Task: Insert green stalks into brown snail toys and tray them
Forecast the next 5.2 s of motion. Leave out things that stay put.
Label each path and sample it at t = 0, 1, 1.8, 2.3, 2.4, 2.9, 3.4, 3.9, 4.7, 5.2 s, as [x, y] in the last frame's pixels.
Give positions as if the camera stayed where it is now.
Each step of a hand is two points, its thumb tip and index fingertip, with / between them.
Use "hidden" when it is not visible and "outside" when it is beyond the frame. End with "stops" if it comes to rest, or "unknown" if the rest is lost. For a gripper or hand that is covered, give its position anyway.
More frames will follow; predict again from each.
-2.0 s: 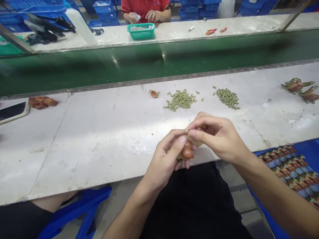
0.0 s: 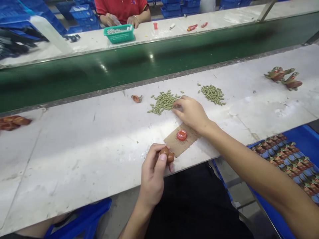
brown and green snail toy: [166, 156] [166, 158] [175, 160] [169, 161] [169, 161] [173, 160] [181, 158] [181, 160] [174, 155] [176, 159]
small green stalk: hidden hidden [190, 153] [185, 133] [184, 135] [188, 136] [189, 146] [188, 149] [176, 145] [177, 149]
left hand: [164, 150]/[170, 152] [166, 152]/[170, 154] [190, 153]/[190, 157] [175, 155]/[178, 157] [175, 155]/[178, 157] [180, 155]/[182, 152] [190, 156]/[191, 152] [190, 159]/[191, 153] [174, 149]/[176, 152] [174, 156]/[177, 156]
right hand: [174, 109]/[172, 108] [179, 106]/[173, 106] [187, 153]/[188, 152] [187, 133]/[181, 137] [187, 135]/[180, 139] [187, 136]/[188, 137] [188, 145]/[190, 145] [187, 149]/[186, 149] [211, 106]/[205, 100] [210, 97]/[204, 98]

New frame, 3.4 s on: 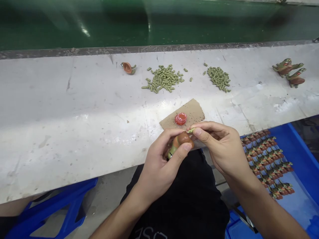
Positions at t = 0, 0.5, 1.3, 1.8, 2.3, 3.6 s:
brown and green snail toy: [180, 143] [181, 145] [173, 139] [174, 144] [166, 144] [165, 135]
small green stalk: [191, 131] [189, 134] [176, 128] [176, 132] [165, 128] [161, 123]
small green stalk: hidden hidden hidden hidden [194, 126] [184, 118]
left hand: [190, 141]/[191, 137] [190, 144]/[192, 138] [175, 132]/[175, 135] [175, 140]/[174, 140] [185, 141]/[167, 137] [174, 133]/[174, 140]
right hand: [189, 130]/[191, 129] [187, 133]/[188, 133] [216, 91]/[210, 84] [214, 82]/[207, 83] [194, 123]/[188, 129] [188, 119]/[179, 121]

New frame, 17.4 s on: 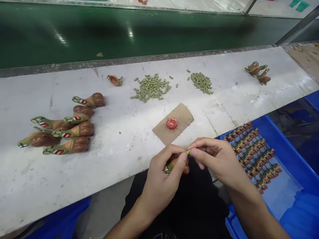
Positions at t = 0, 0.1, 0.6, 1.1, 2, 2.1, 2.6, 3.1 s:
brown and green snail toy: [177, 166] [176, 165] [175, 171] [170, 158] [167, 149] [167, 148] [165, 150] [166, 154]
small green stalk: [187, 152] [187, 147] [178, 122] [175, 123] [175, 138] [176, 137] [172, 140] [173, 143]
left hand: [185, 152]/[189, 160] [182, 153]/[186, 154] [175, 157]/[183, 156] [177, 156]/[176, 151] [175, 147]/[175, 142] [175, 147]/[175, 142] [174, 149]/[175, 143] [173, 152]/[176, 145]
right hand: [185, 154]/[187, 152] [186, 146]/[187, 148] [182, 122]/[179, 126] [178, 122]/[175, 126] [174, 135]/[178, 138] [174, 135]/[178, 138] [170, 139]/[174, 142] [172, 142]/[172, 145]

